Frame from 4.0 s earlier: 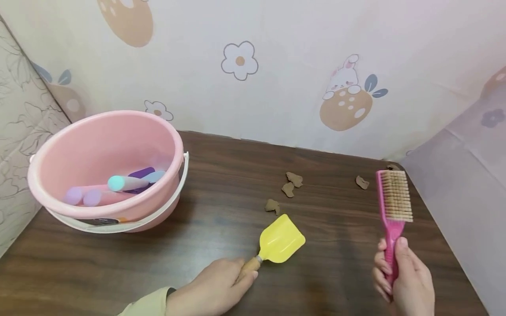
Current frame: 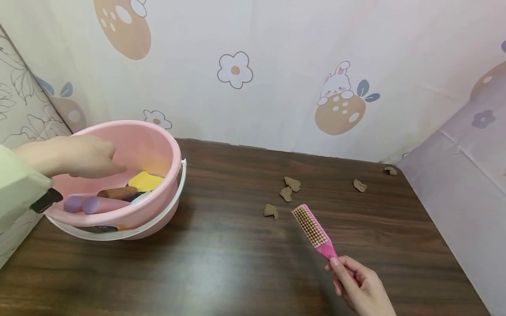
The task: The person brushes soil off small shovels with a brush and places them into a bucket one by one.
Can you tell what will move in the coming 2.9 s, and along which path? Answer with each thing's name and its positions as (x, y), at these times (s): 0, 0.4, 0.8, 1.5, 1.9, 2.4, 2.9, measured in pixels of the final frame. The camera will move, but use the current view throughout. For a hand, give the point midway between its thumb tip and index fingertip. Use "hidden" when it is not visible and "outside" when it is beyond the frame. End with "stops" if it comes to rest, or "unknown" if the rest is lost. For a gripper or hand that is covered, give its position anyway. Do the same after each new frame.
pink brush with tan bristles: (322, 244) (321, 243) (314, 249) (318, 248) (311, 245) (305, 247) (303, 252)
right hand: (339, 267) (338, 265) (334, 267) (337, 262) (323, 265) (315, 267) (311, 269)

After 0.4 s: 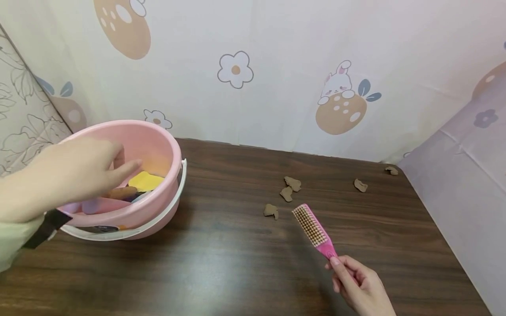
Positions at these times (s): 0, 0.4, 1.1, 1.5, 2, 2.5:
pink brush with tan bristles: (322, 244) (315, 249) (319, 248) (312, 245) (306, 248) (304, 252)
left hand: (132, 174) (159, 213) (217, 268) (219, 268) (223, 263) (223, 249)
right hand: (339, 266) (336, 267) (338, 262) (324, 266) (316, 268) (312, 270)

